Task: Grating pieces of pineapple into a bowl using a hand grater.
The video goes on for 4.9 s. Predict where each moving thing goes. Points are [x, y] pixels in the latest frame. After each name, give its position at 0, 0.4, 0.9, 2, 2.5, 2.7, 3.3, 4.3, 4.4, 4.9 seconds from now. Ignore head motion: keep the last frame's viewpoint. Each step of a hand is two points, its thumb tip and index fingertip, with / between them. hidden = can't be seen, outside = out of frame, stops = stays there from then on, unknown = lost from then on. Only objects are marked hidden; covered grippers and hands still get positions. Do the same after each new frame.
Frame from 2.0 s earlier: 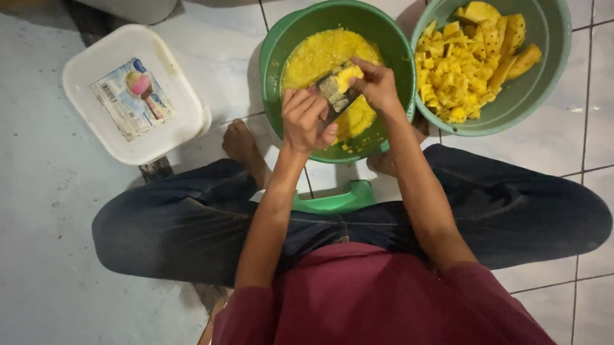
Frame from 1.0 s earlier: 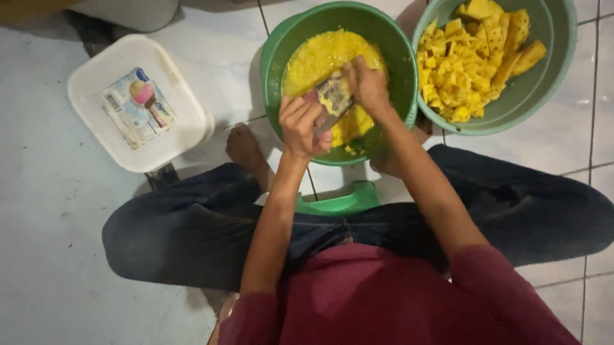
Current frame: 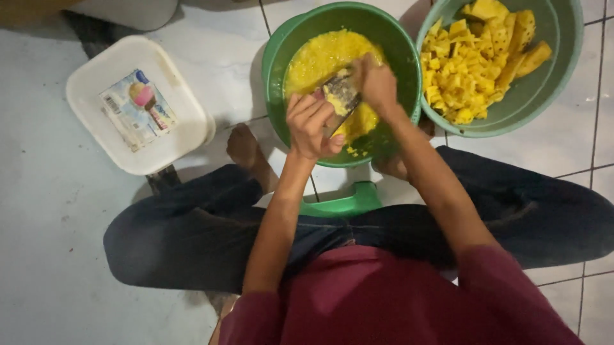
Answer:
right hand: [353, 63]/[361, 64] [354, 63]/[356, 64] [354, 60]/[364, 58] [346, 69]/[353, 68] [354, 78]/[362, 78] [363, 78]/[370, 79] [350, 86]/[355, 85] [371, 89]/[367, 79] [356, 77]/[353, 82] [355, 80]/[358, 74]

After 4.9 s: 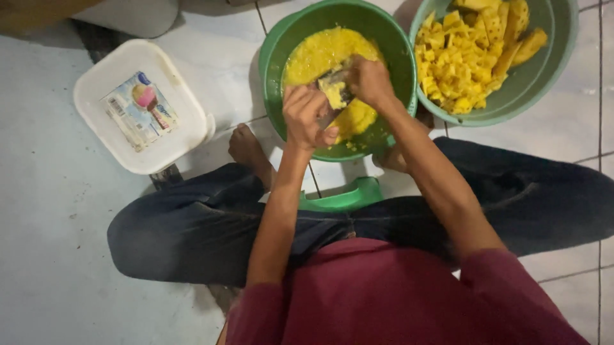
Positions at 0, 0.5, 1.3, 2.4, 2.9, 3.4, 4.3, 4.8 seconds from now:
small pineapple piece: hidden hidden [342, 81] hidden hidden [357, 78] [352, 82] [376, 75]
left hand: [336, 129]/[318, 119] [338, 135]/[315, 120] [343, 133]/[317, 117] [346, 136]/[320, 120] [347, 134]/[322, 119] [346, 135]/[320, 119] [333, 131]/[311, 115] [322, 125]/[307, 117]
right hand: [351, 78]/[353, 72] [354, 84]/[355, 75] [345, 87]/[339, 77] [360, 89]/[359, 77] [360, 95]/[357, 91] [360, 80]/[356, 71] [357, 84]/[352, 76] [377, 69]/[377, 69]

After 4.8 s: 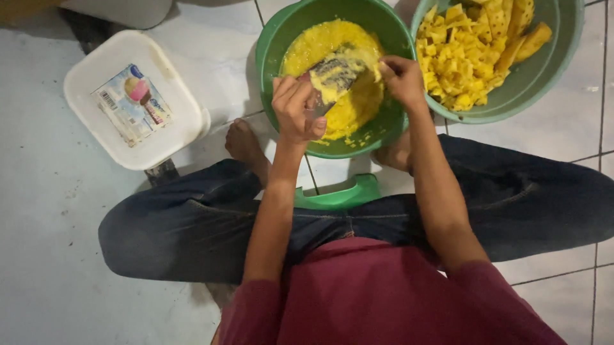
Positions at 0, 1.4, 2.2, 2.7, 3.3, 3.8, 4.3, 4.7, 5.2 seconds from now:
small pineapple piece: [378, 70] hidden [342, 74] [354, 70] [368, 64] [351, 70] [361, 63] hidden hidden
left hand: [322, 121]/[307, 112] [329, 119]/[310, 113] [333, 120]/[312, 112] [338, 127]/[317, 115] [328, 123]/[308, 114] [334, 126]/[313, 115] [331, 124]/[309, 115] [329, 120]/[308, 112] [333, 122]/[312, 113]
right hand: [379, 64]/[379, 63] [330, 65]/[337, 76] [345, 68]/[337, 65] [353, 72]/[346, 67] [369, 57]/[366, 56] [354, 68]/[346, 67] [366, 62]/[359, 58] [343, 74]/[336, 68] [345, 77]/[339, 71]

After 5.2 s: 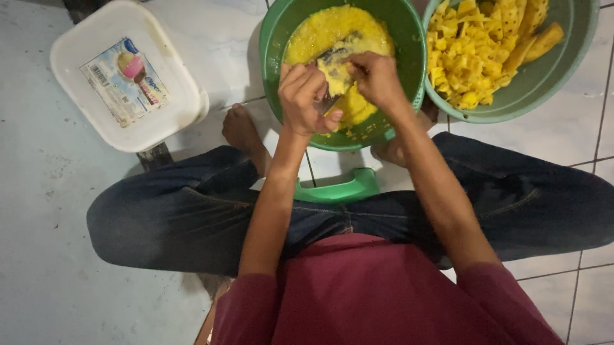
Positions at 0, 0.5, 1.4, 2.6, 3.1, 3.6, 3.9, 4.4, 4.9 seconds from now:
small pineapple piece: hidden hidden [354, 60] [370, 47] [360, 60] [355, 60] [381, 45] [356, 57] [361, 53]
right hand: [349, 67]/[343, 59] [363, 67]/[363, 70] [360, 61]/[350, 60] [368, 43]/[368, 39] [362, 53]/[362, 52] [356, 53]/[356, 51] [383, 38]/[382, 37] [360, 52]/[359, 45] [351, 65]/[352, 69]

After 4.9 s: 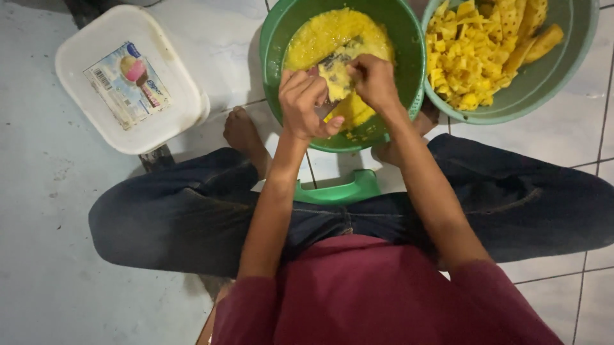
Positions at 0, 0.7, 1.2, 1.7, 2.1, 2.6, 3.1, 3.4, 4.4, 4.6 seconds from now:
small pineapple piece: [363, 57] [370, 51] [362, 64] [363, 62] [355, 69] [352, 73] [349, 72] [356, 72] [357, 77] [358, 78]
right hand: [352, 69]/[353, 73] [371, 57]/[370, 41] [361, 60]/[368, 61] [362, 65]/[359, 60] [351, 69]/[349, 63] [346, 72]/[350, 69] [350, 67]/[349, 71] [360, 66]/[361, 70] [356, 77]/[363, 72] [360, 77]/[360, 61]

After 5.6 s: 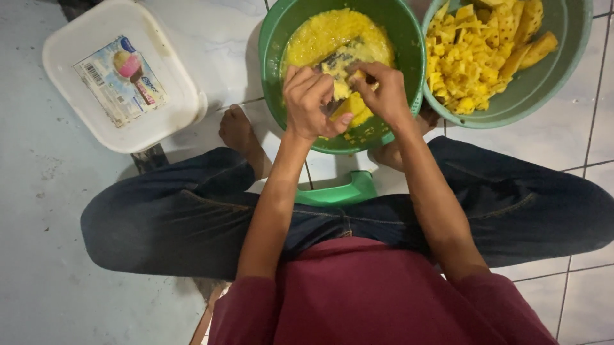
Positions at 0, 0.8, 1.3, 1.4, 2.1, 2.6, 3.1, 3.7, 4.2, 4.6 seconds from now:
small pineapple piece: [356, 78] hidden hidden hidden hidden [355, 69] hidden hidden [393, 84] [382, 91]
left hand: [351, 116]/[323, 105] [349, 112]/[321, 104] [349, 114]/[321, 104] [350, 112]/[321, 104] [346, 113]/[320, 103] [345, 113]/[321, 102] [341, 110]/[316, 101] [342, 108]/[316, 101] [349, 102]/[317, 101] [363, 87]/[332, 100]
right hand: [354, 77]/[349, 69] [376, 80]/[383, 73] [376, 76]/[379, 86] [376, 81]/[378, 90] [362, 68]/[359, 84] [354, 71]/[350, 63] [369, 65]/[369, 75] [370, 90]/[368, 93] [383, 88]/[383, 99] [375, 88]/[376, 92]

